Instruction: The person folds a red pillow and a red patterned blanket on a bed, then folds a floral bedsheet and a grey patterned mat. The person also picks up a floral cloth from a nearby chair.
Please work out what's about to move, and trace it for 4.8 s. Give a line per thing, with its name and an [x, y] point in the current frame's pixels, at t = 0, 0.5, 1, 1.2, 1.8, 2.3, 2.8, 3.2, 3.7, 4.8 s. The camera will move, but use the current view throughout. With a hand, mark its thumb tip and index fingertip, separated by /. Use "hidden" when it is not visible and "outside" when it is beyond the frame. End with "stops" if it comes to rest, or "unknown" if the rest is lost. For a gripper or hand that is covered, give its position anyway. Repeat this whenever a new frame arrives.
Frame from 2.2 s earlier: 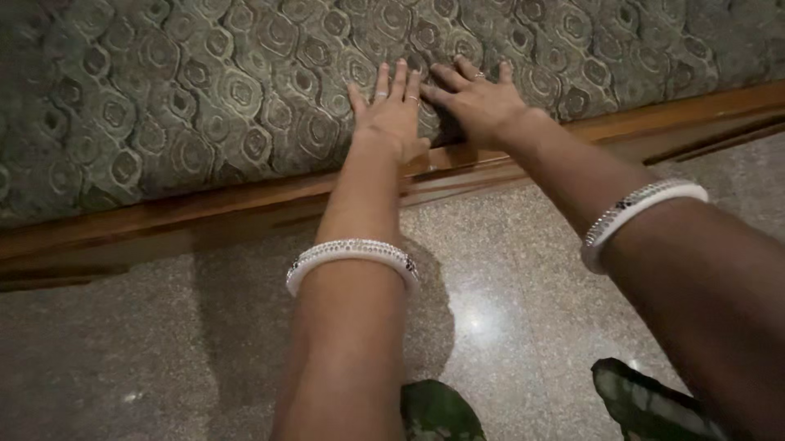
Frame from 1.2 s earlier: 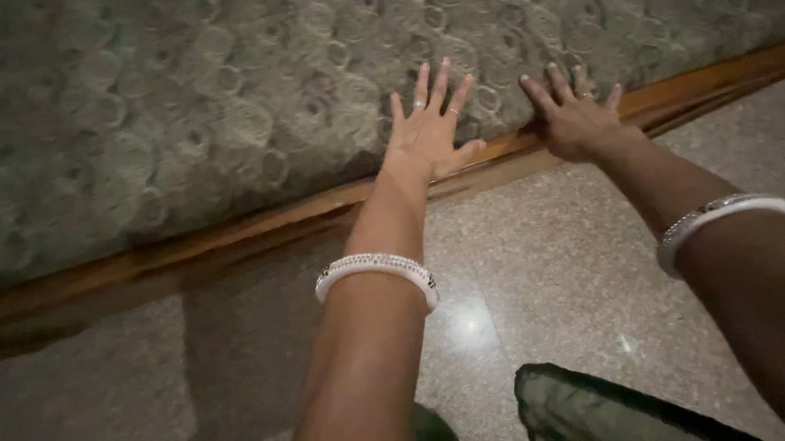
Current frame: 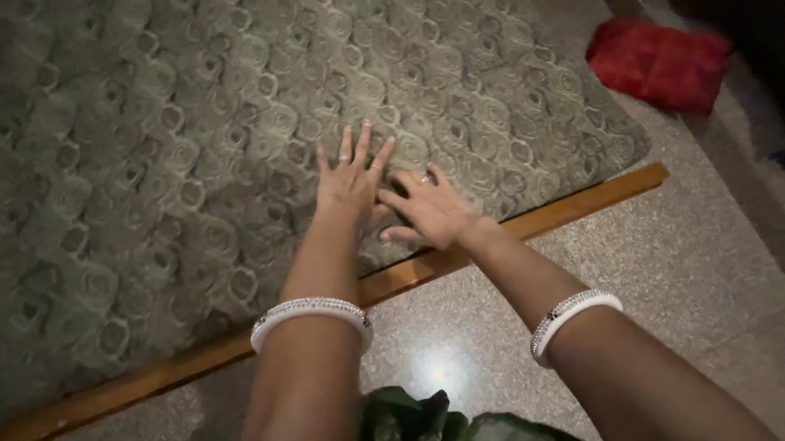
left hand: [384, 210]/[391, 136] [505, 134]/[483, 83] [533, 129]/[503, 68] [529, 125]/[502, 76] [520, 4]/outside outside outside outside outside outside
right hand: [385, 237]/[377, 194] [498, 145]/[515, 74] [529, 122]/[537, 128] [537, 115]/[542, 110] outside outside outside outside outside outside

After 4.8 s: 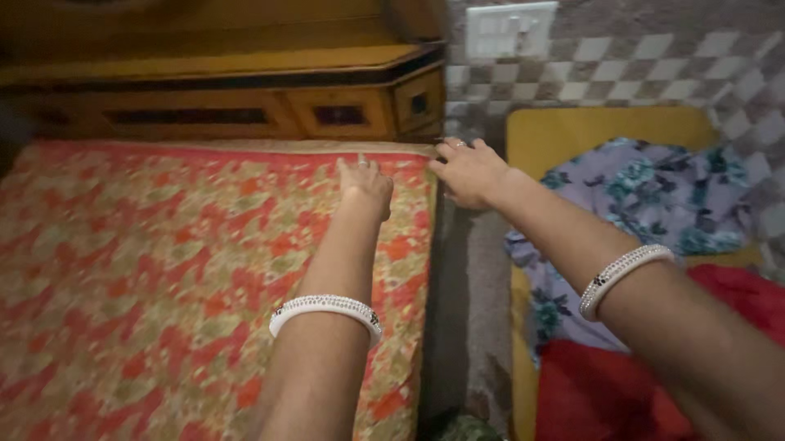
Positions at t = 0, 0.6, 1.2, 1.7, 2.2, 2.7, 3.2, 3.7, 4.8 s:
lavender cloth with teal flowers: [632, 202] [632, 202] [562, 244] [550, 253] [561, 239] [629, 220] [604, 151] [530, 155] [602, 164]
left hand: [381, 210]/[381, 181] [481, 184]/[488, 166] [511, 187]/[514, 180] [510, 205]/[514, 185] [531, 198]/[528, 185] [688, 112]/[690, 94] outside [515, 81]/[457, 5] outside
right hand: [451, 196]/[435, 168] [552, 181]/[546, 156] [529, 221]/[547, 210] [525, 199]/[531, 208] [557, 155]/[557, 161] outside [601, 221]/[642, 148] [536, 48]/[571, 0] [688, 150]/[710, 138]

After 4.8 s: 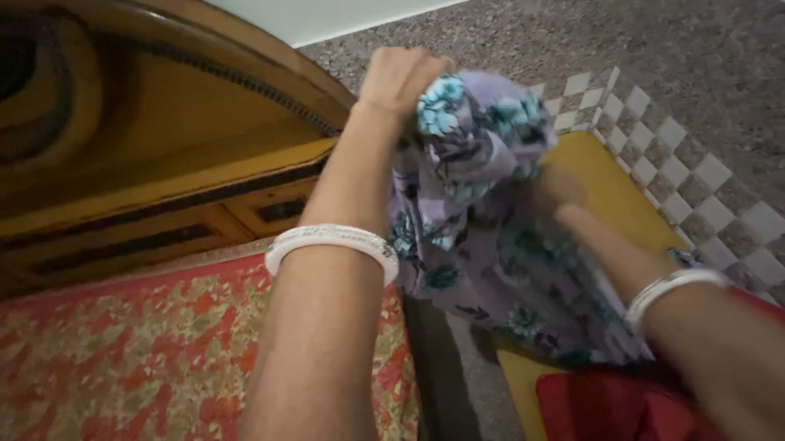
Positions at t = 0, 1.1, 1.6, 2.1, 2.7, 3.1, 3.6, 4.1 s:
lavender cloth with teal flowers: [491, 208] [382, 168] [317, 178] [161, 287] outside outside outside outside
left hand: [427, 90]/[436, 76] [307, 92]/[256, 95] [213, 102]/[177, 111] [48, 217]/[60, 209] outside outside outside outside
right hand: [528, 190]/[539, 178] [370, 66]/[352, 53] [377, 90]/[373, 77] [64, 113]/[105, 129] [17, 369]/[43, 368] outside outside outside

